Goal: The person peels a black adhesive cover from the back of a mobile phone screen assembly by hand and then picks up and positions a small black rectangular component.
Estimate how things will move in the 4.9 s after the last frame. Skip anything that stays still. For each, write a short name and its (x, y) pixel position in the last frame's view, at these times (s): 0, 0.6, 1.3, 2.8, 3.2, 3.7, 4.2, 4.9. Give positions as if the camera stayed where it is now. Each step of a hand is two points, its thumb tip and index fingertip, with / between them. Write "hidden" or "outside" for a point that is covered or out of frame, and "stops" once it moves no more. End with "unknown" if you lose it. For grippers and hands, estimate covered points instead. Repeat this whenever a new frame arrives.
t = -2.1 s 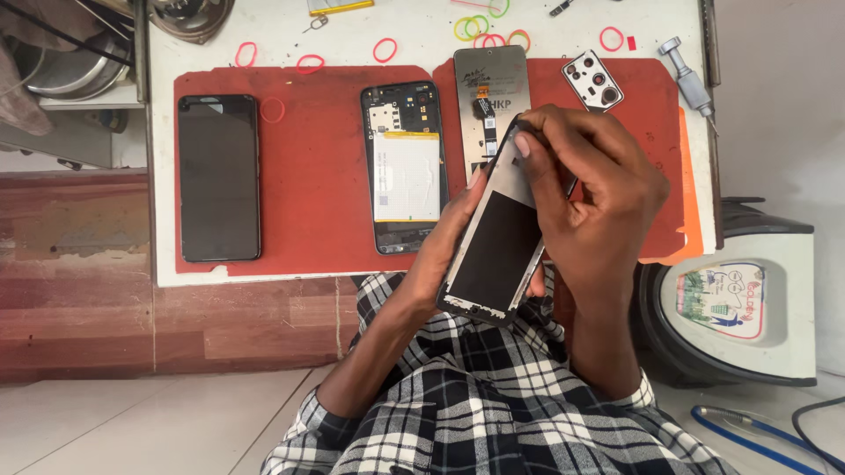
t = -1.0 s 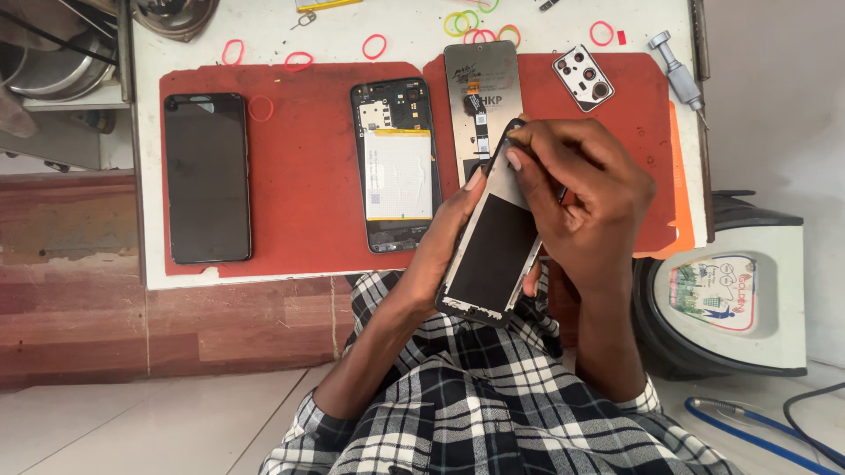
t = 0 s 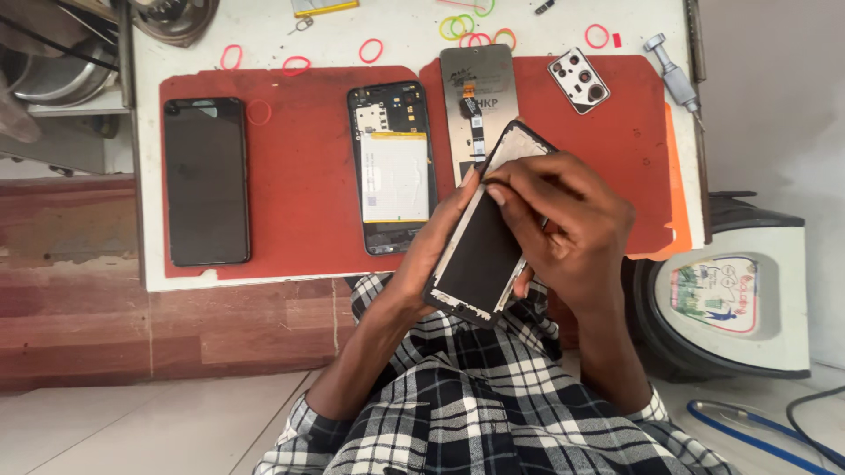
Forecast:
phone screen frame with silver plate and black pad: (494, 222) (491, 222) (494, 227) (502, 237) (504, 238) (505, 238) (499, 232) (502, 229)
small black rectangular piece: (488, 182) (498, 159) hidden (534, 151) (518, 162) (538, 142) (515, 154) (518, 142)
left hand: (464, 173)/(524, 214) (462, 175)/(527, 206) (462, 179)/(518, 204) (468, 186)/(536, 193) (469, 190)/(539, 194) (471, 191)/(533, 179) (472, 179)/(532, 239) (468, 181)/(535, 215)
right hand: (497, 186)/(500, 170) (503, 171)/(510, 152) (509, 181)/(518, 161) (535, 161)/(551, 143) (524, 166)/(539, 146) (540, 155)/(558, 137) (516, 163)/(525, 141) (519, 149)/(529, 138)

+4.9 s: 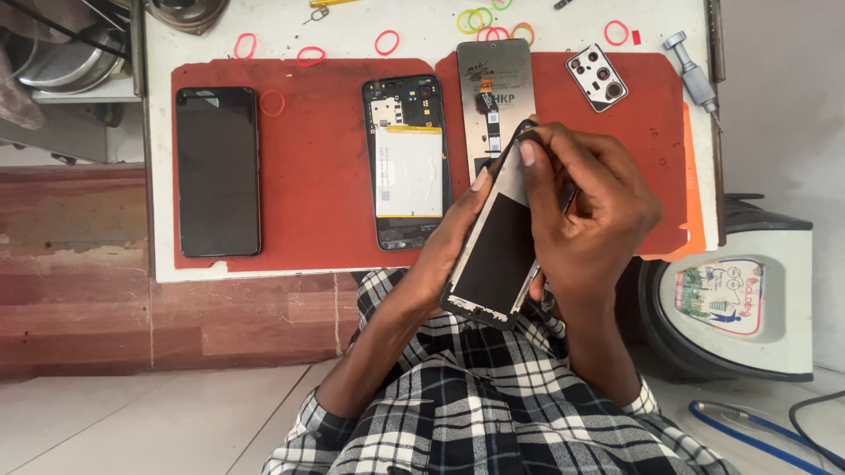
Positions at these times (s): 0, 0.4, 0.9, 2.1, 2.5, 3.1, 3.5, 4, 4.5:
small black rectangular piece: (529, 136) (528, 130) (532, 126) (520, 147) (526, 140) (506, 171) (493, 188) (479, 208) (475, 207)
left hand: (477, 174)/(544, 210) (473, 177)/(514, 139) (478, 181)/(518, 139) (484, 172)/(539, 224) (481, 174)/(540, 213) (476, 172)/(543, 212) (476, 164)/(540, 219) (467, 173)/(514, 188) (462, 174)/(506, 185)
right hand: (530, 143)/(540, 131) (529, 143)/(542, 120) (532, 137)/(549, 116) (525, 157)/(529, 142) (526, 152)/(533, 134) (508, 178)/(512, 157) (499, 191)/(503, 173) (484, 212)/(487, 190) (481, 210)/(484, 191)

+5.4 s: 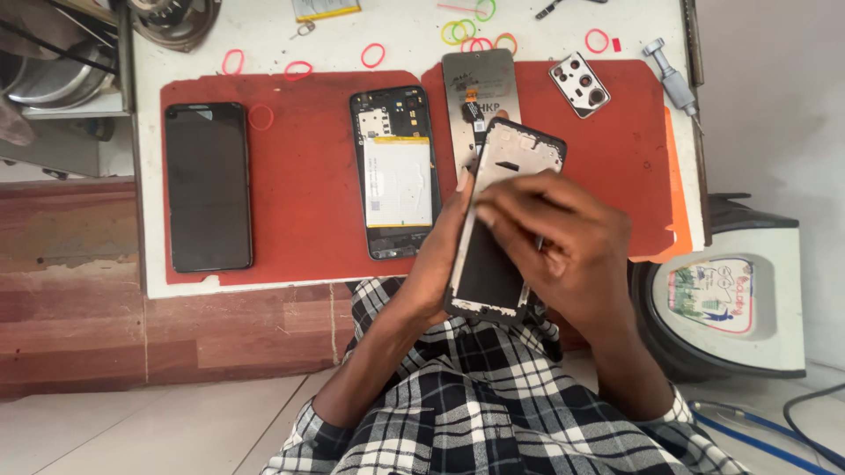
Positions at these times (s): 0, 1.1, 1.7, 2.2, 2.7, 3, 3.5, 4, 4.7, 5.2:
small black rectangular piece: hidden (470, 221) (465, 245) (460, 260) (506, 187) (486, 178) (499, 140) (507, 146) (508, 146) (506, 163)
left hand: (465, 185)/(503, 197) (456, 183)/(503, 183) (448, 180)/(503, 182) (451, 175)/(493, 158) (453, 185)/(504, 187) (459, 179)/(510, 185) (456, 186)/(514, 199) (471, 183)/(515, 184) (472, 185)/(527, 191) (475, 181)/(539, 194)
right hand: (486, 211)/(485, 194) (480, 230)/(480, 210) (476, 251)/(474, 232) (472, 267)/(466, 251) (513, 202)/(521, 162) (495, 191)/(503, 167) (506, 143)/(517, 124) (512, 153)/(519, 135) (515, 152)/(517, 129) (512, 166)/(513, 142)

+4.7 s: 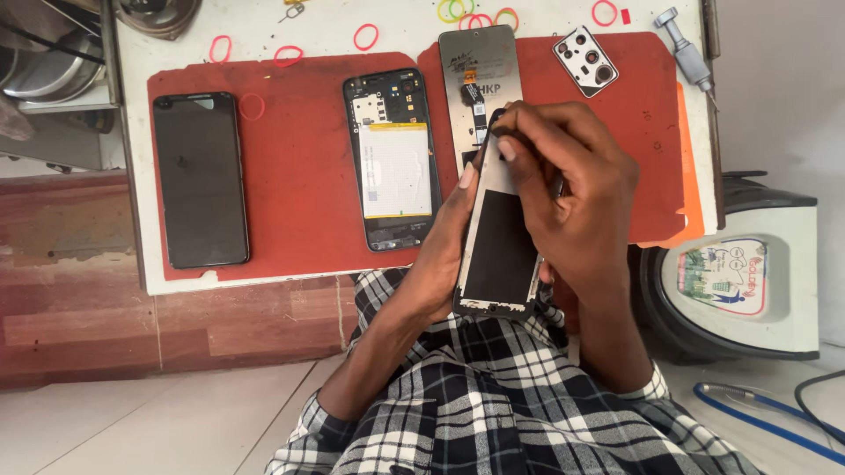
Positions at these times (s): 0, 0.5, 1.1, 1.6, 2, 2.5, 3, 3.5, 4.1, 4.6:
phone screen frame with silver plate and black pad: (510, 214) (509, 218) (502, 219) (504, 215) (505, 217) (509, 217) (510, 219) (509, 219) (508, 219) (551, 202)
small black rectangular piece: (499, 133) (498, 151) (488, 162) (490, 149) (491, 151) (496, 150) (504, 149) (506, 144) (633, 135) (771, 125)
left hand: (464, 175)/(522, 179) (466, 170)/(534, 182) (464, 167)/(533, 186) (465, 169)/(524, 192) (459, 169)/(530, 185) (462, 173)/(533, 190) (468, 167)/(526, 181) (467, 176)/(522, 180) (457, 170)/(548, 177) (493, 147)/(594, 148)
right hand: (507, 139)/(508, 115) (504, 153)/(505, 129) (491, 164)/(493, 135) (494, 154)/(496, 127) (496, 156)/(497, 130) (499, 154)/(498, 128) (510, 157)/(510, 137) (512, 154)/(514, 128) (736, 134)/(731, 115) (734, 147)/(758, 127)

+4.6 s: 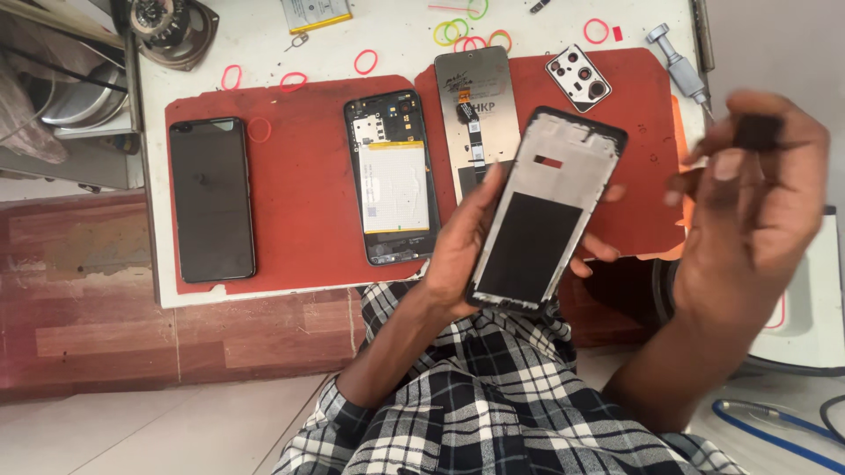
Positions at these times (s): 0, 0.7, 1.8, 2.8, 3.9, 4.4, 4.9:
phone screen frame with silver plate and black pad: (547, 211) (530, 212) (523, 217) (521, 218) (516, 224) (510, 226) (508, 223)
small black rectangular piece: (757, 132) (552, 124) (523, 145) (528, 139) (515, 177) (499, 193) (499, 171)
left hand: (488, 159)/(588, 158) (483, 177)/(546, 186) (483, 181)/(530, 161) (476, 185)/(519, 159) (474, 184)/(529, 179) (469, 182)/(533, 192) (468, 182)/(534, 200)
right hand: (722, 154)/(744, 134) (548, 141)/(568, 112) (528, 152)/(531, 136) (530, 145)/(536, 127) (515, 183)/(521, 162) (504, 191)/(507, 166) (504, 174)/(508, 157)

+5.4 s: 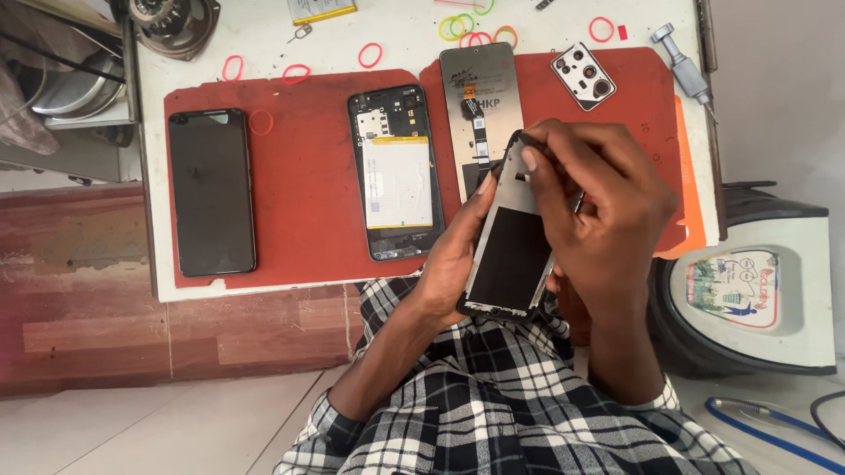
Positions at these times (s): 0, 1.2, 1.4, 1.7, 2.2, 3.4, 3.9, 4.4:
small black rectangular piece: (531, 141) (494, 187) (478, 260) (491, 211) (484, 204) (491, 190) (488, 207) (485, 208)
left hand: (481, 181)/(549, 192) (453, 176)/(514, 175) (455, 176)/(521, 177) (456, 183)/(510, 185) (461, 181)/(516, 190) (466, 183)/(535, 205) (463, 186)/(524, 200) (460, 179)/(514, 194)
right hand: (530, 154)/(535, 140) (495, 205)/(499, 179) (481, 268)/(479, 244) (493, 221)/(497, 193) (493, 207)/(494, 187) (495, 198)/(491, 172) (494, 214)/(491, 192) (487, 222)/(487, 199)

